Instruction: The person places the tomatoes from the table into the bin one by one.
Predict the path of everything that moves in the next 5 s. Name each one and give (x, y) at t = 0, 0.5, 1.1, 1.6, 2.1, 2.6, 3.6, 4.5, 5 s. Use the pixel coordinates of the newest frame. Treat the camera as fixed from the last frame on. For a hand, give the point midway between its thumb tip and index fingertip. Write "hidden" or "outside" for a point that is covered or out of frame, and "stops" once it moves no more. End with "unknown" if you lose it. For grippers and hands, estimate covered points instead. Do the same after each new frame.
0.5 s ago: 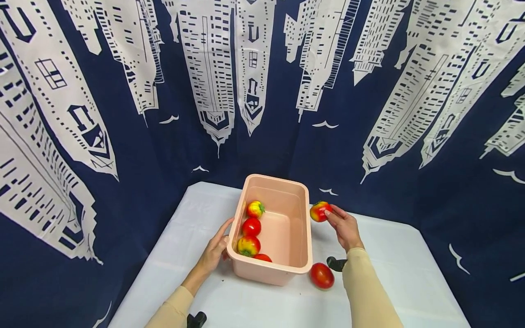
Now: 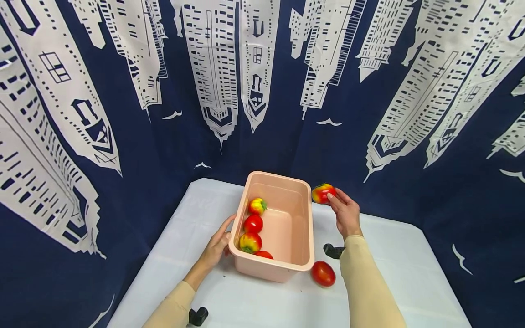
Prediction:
red and yellow tomato: (323, 193) (313, 186) (296, 185) (273, 239) stops
red tomato: (323, 273) (323, 273) (323, 273) (323, 273) (323, 273) (323, 273) (323, 273) (327, 273) (326, 259)
right hand: (337, 191) (326, 182) (309, 181) (310, 183) (314, 179) (327, 182) (334, 235) (332, 264) (332, 251)

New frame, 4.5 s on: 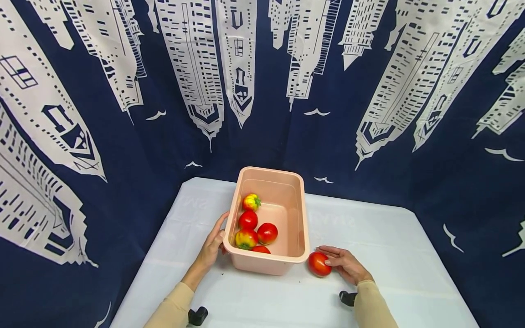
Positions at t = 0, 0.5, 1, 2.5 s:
red tomato: (320, 263) (318, 250) (321, 225) (299, 184)
right hand: (326, 254) (326, 241) (333, 222) (314, 177)

